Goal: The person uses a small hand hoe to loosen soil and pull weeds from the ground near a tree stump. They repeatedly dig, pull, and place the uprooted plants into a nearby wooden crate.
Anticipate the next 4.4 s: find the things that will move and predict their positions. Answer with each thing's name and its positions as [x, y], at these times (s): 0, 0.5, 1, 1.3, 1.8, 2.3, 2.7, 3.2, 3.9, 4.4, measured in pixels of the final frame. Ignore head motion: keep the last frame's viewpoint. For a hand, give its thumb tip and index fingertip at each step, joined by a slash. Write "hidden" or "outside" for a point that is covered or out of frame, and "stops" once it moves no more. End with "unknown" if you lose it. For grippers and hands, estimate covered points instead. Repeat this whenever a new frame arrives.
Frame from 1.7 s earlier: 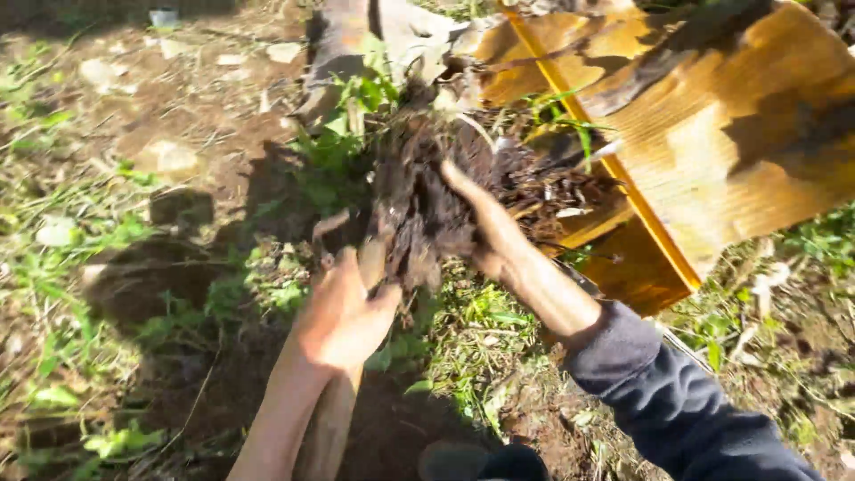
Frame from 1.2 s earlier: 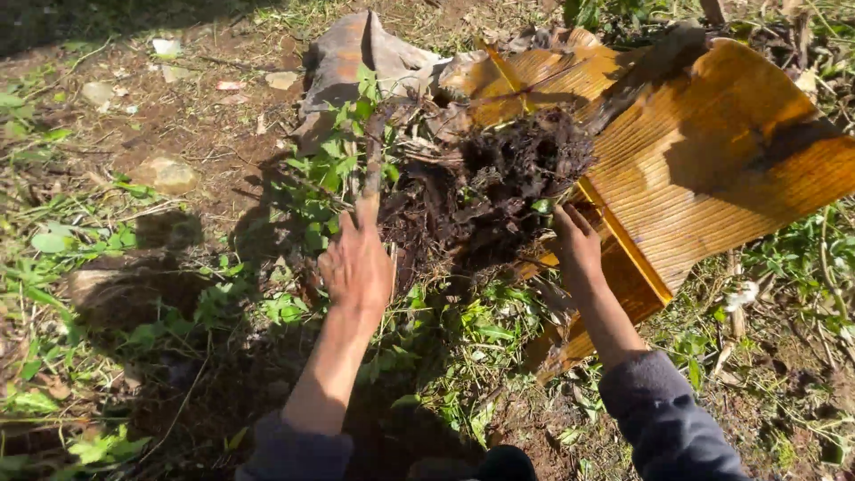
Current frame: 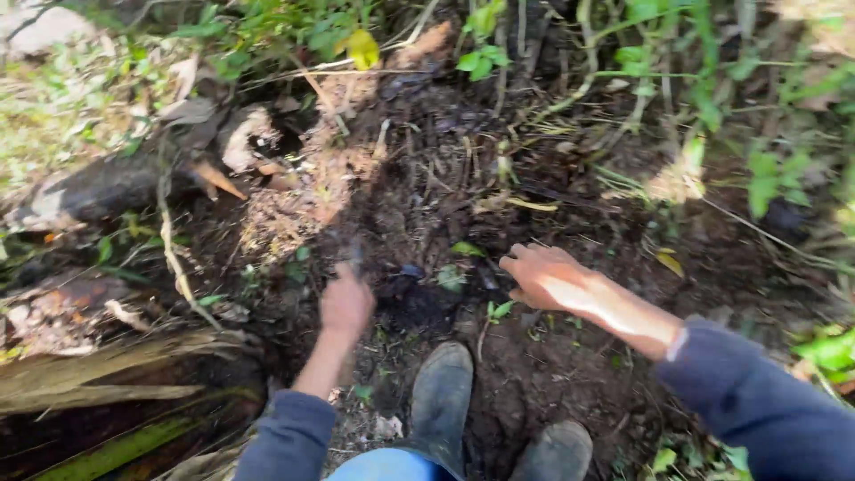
wooden-handled sickle: [354, 257] [400, 208] [411, 270] [438, 190] [436, 198] [450, 192] [457, 174] [401, 261] [440, 156] [359, 307]
bunch of green weeds and roots: hidden [710, 21] [710, 21] [710, 21] [710, 21] [710, 21] [587, 44] [483, 110] [473, 222] [429, 250]
left hand: [361, 282]/[347, 279] [396, 240]/[383, 220] [399, 298]/[398, 276] [439, 204]/[432, 209] [434, 218]/[415, 254] [445, 211]/[424, 245] [449, 188]/[432, 226] [393, 278]/[387, 317] [438, 168]/[419, 199] [357, 325]/[363, 364]
right hand: [514, 291]/[507, 266] [502, 297]/[509, 285] [504, 255]/[519, 250] [521, 256]/[517, 226] [542, 253]/[540, 233] [536, 250]/[535, 234] [533, 252]/[531, 235] [533, 248]/[544, 244] [529, 255]/[537, 249] [524, 237]/[531, 231]

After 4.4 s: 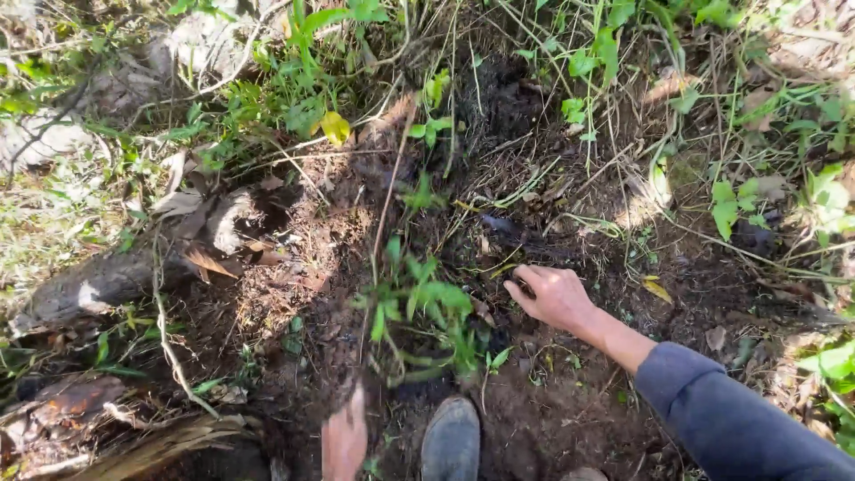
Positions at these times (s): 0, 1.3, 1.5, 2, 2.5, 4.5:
wooden-handled sickle: [358, 371] [396, 371] [435, 308] [448, 316] [412, 357] [397, 392]
bunch of green weeds and roots: [421, 305] [385, 354] stops
left hand: [358, 391]/[368, 431] [405, 397]/[403, 404] [441, 335]/[440, 354] [447, 340]/[445, 362] [409, 379]/[413, 406] [392, 390]/[398, 398]
right hand: [507, 284]/[514, 276] [503, 281]/[505, 278] [524, 279]/[520, 273] [554, 276]/[553, 270] [525, 305]/[508, 286] [512, 340]/[532, 336]

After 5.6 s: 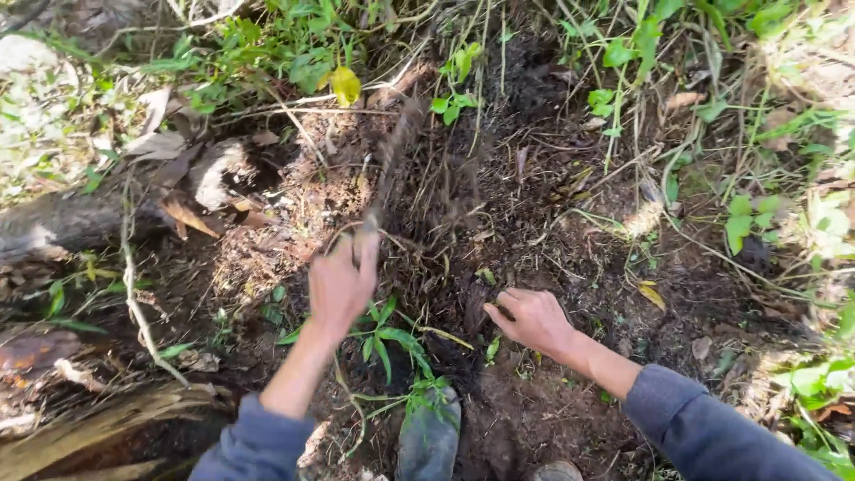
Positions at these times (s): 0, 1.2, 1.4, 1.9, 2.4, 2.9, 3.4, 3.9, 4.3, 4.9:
wooden-handled sickle: [371, 216] [343, 351] [333, 297] [376, 225] [359, 328] [400, 192] [392, 275] [352, 388] [364, 313] [363, 382]
left hand: [374, 241]/[367, 263] [349, 377]/[360, 387] [338, 327]/[353, 347] [387, 243]/[370, 265] [365, 347]/[371, 359] [415, 218]/[392, 238] [394, 303]/[390, 325] [356, 428]/[355, 414] [369, 338]/[368, 345] [368, 406]/[348, 403]
right hand: [489, 311]/[505, 312] [370, 200]/[422, 172] [421, 192]/[434, 176] [452, 195]/[461, 184] [464, 212]/[469, 206] [491, 213]/[498, 206] [508, 245]/[511, 242] [484, 270]/[482, 258] [483, 332]/[485, 313] [503, 332]/[503, 323]

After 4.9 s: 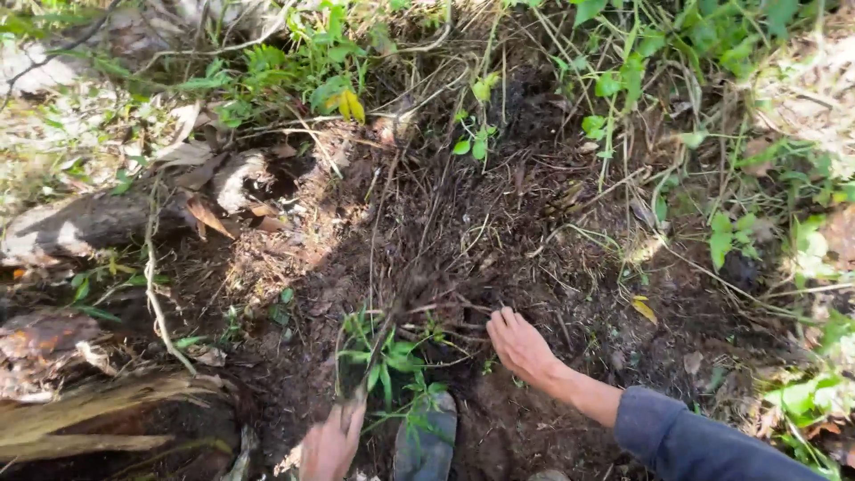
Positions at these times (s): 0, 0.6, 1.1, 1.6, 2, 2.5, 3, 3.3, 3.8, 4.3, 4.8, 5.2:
wooden-handled sickle: [363, 383] [362, 245] [379, 328] [423, 213] [367, 337] [418, 235] [351, 387] [330, 331] [385, 387] [361, 384] [329, 394] [362, 428]
bunch of green weeds and roots: [394, 358] [394, 358] [394, 358] [394, 358] [394, 358] [394, 358] [394, 358] [394, 358] [394, 358] [394, 358] [405, 358] [415, 325]
left hand: [367, 406]/[347, 404] [367, 270]/[370, 299] [379, 357]/[378, 379] [418, 234]/[404, 258] [373, 359]/[363, 378] [414, 254]/[397, 275] [349, 405]/[341, 422] [333, 355]/[336, 378] [383, 408]/[383, 437] [364, 402]/[372, 435] [343, 415]/[340, 428] [367, 455]/[359, 450]
right hand: [500, 339]/[501, 330] [499, 331]/[503, 336] [415, 218]/[433, 212] [495, 230]/[485, 208] [464, 300]/[470, 295] [508, 325]/[511, 325] [536, 344]/[531, 346] [513, 286]/[492, 271] [449, 360]/[460, 277] [444, 378]/[443, 303] [457, 340]/[471, 310] [468, 312]/[488, 284]

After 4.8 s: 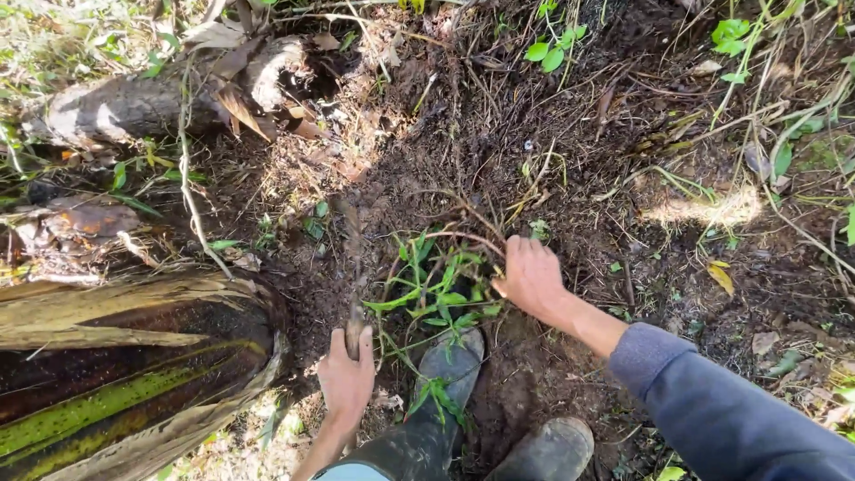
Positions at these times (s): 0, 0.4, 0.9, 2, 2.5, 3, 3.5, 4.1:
wooden-handled sickle: [355, 315] [385, 349] [400, 332] [440, 310] [623, 250] outside outside outside
bunch of green weeds and roots: [438, 294] [454, 261] [456, 267] [527, 241] [854, 215] outside hidden hidden
left hand: [369, 337]/[364, 348] [388, 375]/[381, 369] [403, 358]/[393, 355] [459, 333]/[427, 313] [641, 282]/[604, 284] outside outside outside
right hand: [494, 280]/[514, 251] [511, 253]/[539, 224] [505, 305]/[516, 282] [533, 272]/[573, 240] [734, 290]/[750, 247] outside outside outside

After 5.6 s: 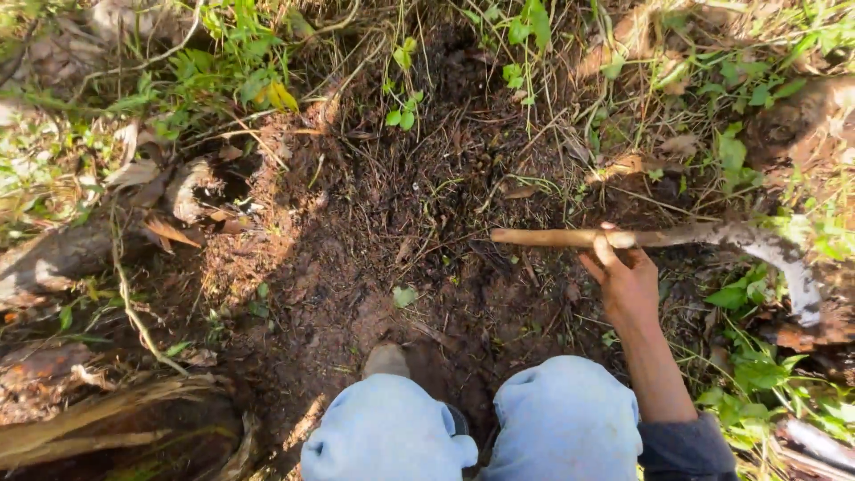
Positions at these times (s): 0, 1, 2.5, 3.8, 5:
wooden-handled sickle: [675, 237] [318, 107] [320, 207] [316, 236] [333, 273]
right hand: [597, 237]/[601, 227] [361, 180]/[392, 155] [440, 143]/[436, 119] [358, 154]/[373, 173] [326, 197]/[353, 206]

